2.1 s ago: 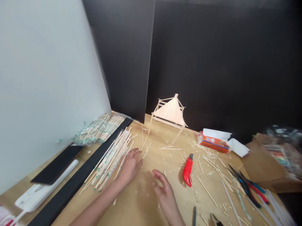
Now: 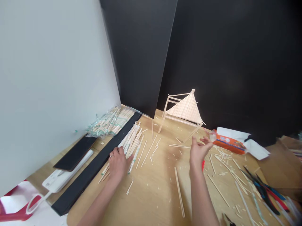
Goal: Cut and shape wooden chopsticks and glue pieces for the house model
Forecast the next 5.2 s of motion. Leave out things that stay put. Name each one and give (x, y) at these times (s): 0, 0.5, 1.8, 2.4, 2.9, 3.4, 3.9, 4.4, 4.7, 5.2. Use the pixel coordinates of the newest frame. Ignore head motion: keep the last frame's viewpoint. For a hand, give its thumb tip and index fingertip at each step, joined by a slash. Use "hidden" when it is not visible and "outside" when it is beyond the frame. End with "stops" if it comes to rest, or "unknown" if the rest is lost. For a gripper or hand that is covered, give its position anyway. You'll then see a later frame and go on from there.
pile of loose and wrapped chopsticks: (126, 149) (142, 156) (144, 164) (147, 158) (147, 158) (148, 161) (143, 162) (144, 161) (142, 163) (143, 164)
long split chopstick pair: hidden hidden hidden (165, 182) (166, 182) (164, 180) (169, 173) (170, 166) stops
left hand: (130, 153)/(123, 148) (141, 169)/(139, 155) (143, 149)/(142, 150) (157, 165)/(157, 160) (173, 172)/(170, 167) (153, 159)/(148, 145) (137, 152)/(136, 150) (142, 157)/(139, 147) (138, 155)/(139, 146) (138, 151)/(136, 143)
right hand: (194, 136)/(205, 136) (164, 151)/(167, 146) (162, 175)/(159, 172) (163, 181)/(166, 191) (164, 183)/(166, 192) (163, 181)/(164, 191) (168, 176)/(169, 183) (149, 155)/(153, 153) (150, 153)/(152, 155) (160, 157)/(165, 165)

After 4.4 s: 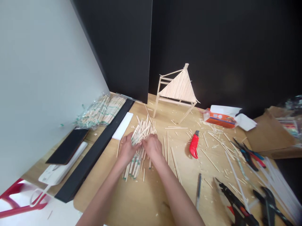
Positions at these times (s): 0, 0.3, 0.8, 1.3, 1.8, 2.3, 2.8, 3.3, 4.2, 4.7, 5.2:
pile of loose and wrapped chopsticks: (140, 146) (139, 147) (140, 148) (138, 142) (138, 142) (138, 142) (138, 142) (135, 143) (127, 145) stops
red utility knife: (194, 144) (194, 144) (194, 144) (194, 144) (194, 144) (194, 144) (194, 144) (194, 144) (208, 144) stops
long joined chopstick pair: hidden hidden (157, 151) (158, 157) (164, 149) (169, 149) (156, 167) hidden hidden hidden hidden
short flat chopstick pair: hidden hidden hidden (152, 137) (156, 139) (164, 149) (148, 145) (136, 144) (172, 166) (167, 159) (167, 159)
short flat chopstick pair: hidden hidden hidden hidden hidden hidden (152, 142) (140, 142) (175, 166) (170, 160) (170, 160)
left hand: (139, 143)/(134, 133) (134, 141)/(134, 132) (133, 138)/(130, 130) (157, 137)/(157, 134) (160, 144)/(157, 139) (168, 156)/(164, 150) (154, 149)/(150, 143) (141, 149)/(136, 141) (173, 170)/(173, 152) (170, 163)/(168, 149) (171, 163)/(168, 149)
right hand: (145, 140)/(149, 138) (146, 138)/(149, 139) (156, 140)/(161, 147) (157, 151)/(161, 160) (166, 144)/(162, 142) (168, 148)/(166, 153) (170, 157)/(173, 152) (137, 151)/(140, 143) (200, 137)/(202, 131) unknown

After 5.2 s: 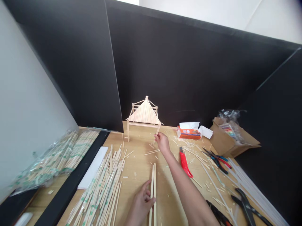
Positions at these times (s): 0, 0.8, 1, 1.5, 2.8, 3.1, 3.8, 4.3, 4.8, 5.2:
pile of loose and wrapped chopsticks: (101, 187) (101, 187) (101, 187) (101, 187) (101, 187) (101, 187) (104, 187) (107, 193) (107, 194) (106, 199)
short flat chopstick pair: (151, 195) (156, 199) (153, 196) (155, 194) (152, 203) (145, 208) stops
short flat chopstick pair: (155, 195) (163, 200) (167, 200) (166, 206) (172, 205) (171, 207) (168, 209) (163, 190) stops
left hand: (156, 198)/(151, 180) (159, 199)/(156, 187) (156, 195)/(151, 181) (158, 194)/(156, 194) (153, 200)/(150, 203) (130, 194)/(131, 194) (115, 194)/(116, 197) (112, 188)/(111, 175) (95, 188)/(95, 185) (86, 185)/(89, 180)

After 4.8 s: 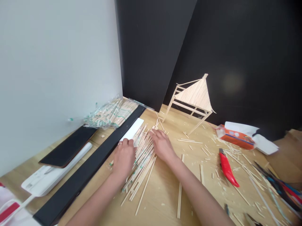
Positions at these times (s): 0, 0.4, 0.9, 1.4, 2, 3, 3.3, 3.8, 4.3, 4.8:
pile of loose and wrapped chopsticks: (141, 157) (139, 160) (139, 161) (140, 161) (143, 163) (146, 164) (147, 166) (146, 154) stops
short flat chopstick piece: hidden hidden hidden hidden (153, 141) (143, 135) (145, 135) (147, 137) (164, 154) (162, 151)
short flat chopstick piece: hidden hidden hidden hidden hidden hidden hidden hidden (151, 188) (152, 176)
left hand: (134, 147)/(133, 145) (127, 141)/(129, 139) (133, 143)/(131, 140) (135, 142)/(135, 135) (152, 154)/(150, 150) (148, 148)/(149, 143) (149, 150)/(150, 146) (150, 153)/(147, 146) (161, 167)/(161, 167) (161, 164)/(165, 162)
right hand: (155, 140)/(148, 132) (157, 146)/(152, 139) (151, 148)/(143, 143) (149, 149)/(147, 149) (164, 148)/(157, 144) (161, 166)/(156, 162) (155, 177)/(152, 174) (150, 188)/(150, 188) (162, 197)/(157, 188) (171, 174)/(165, 172)

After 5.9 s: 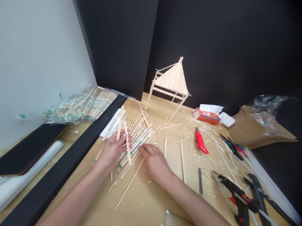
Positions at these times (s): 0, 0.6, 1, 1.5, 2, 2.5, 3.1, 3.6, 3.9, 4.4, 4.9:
pile of loose and wrapped chopsticks: (132, 143) (130, 147) (126, 151) (125, 154) (124, 151) (130, 148) (130, 148) (130, 148) (130, 148) (128, 149) (125, 148)
short flat chopstick piece: (120, 124) (113, 124) (108, 118) (112, 118) (112, 117) (124, 128) (128, 130) (128, 129) (122, 129) (120, 127) (114, 126)
short flat chopstick piece: (127, 143) (119, 137) hidden hidden hidden (186, 158) (193, 174) (189, 166) stops
left hand: (130, 135)/(128, 132) (124, 133)/(121, 129) (114, 125)/(116, 127) (117, 126)/(118, 129) (117, 126)/(118, 129) (128, 137)/(127, 129) (131, 140)/(126, 129) (131, 142)/(128, 130) (129, 136)/(124, 126) (117, 131)/(118, 124) (114, 131)/(115, 123)
right hand: (147, 156)/(139, 147) (146, 153)/(137, 148) (142, 144)/(131, 137) (135, 139)/(133, 139) (134, 139)/(134, 140) (188, 162)/(180, 152) (199, 185)/(189, 170) (205, 187)/(190, 169) (193, 176)/(180, 164) (151, 153)/(141, 146) (146, 142)/(140, 142)

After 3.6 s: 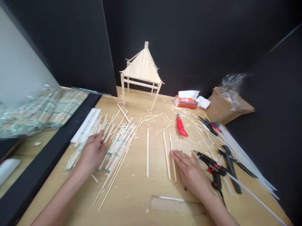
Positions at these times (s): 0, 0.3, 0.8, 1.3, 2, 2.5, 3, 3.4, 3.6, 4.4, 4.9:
pile of loose and wrapped chopsticks: (109, 148) (109, 148) (105, 150) (101, 149) (105, 151) (113, 148) (117, 149) (117, 150) (117, 150) (114, 150) (123, 146)
short flat chopstick piece: (103, 129) (93, 131) (89, 129) (82, 130) (87, 131) (87, 131) hidden hidden hidden hidden hidden
left hand: (107, 142)/(104, 130) (101, 136)/(96, 127) (86, 133)/(87, 126) (81, 134)/(83, 126) (83, 139)/(87, 131) (81, 139)/(86, 130) (88, 139)/(80, 138) (83, 143)/(88, 142) (74, 143)/(80, 141) (113, 144)/(114, 139) (116, 143)/(116, 134)
right hand: (184, 166)/(171, 154) (172, 160)/(160, 152) (131, 148)/(119, 143) (125, 138)/(119, 139) (108, 146)/(99, 144) (105, 152)/(104, 152) (118, 143)/(112, 142) (118, 143)/(111, 143) (119, 143)/(111, 143) (104, 149)/(96, 148) unknown

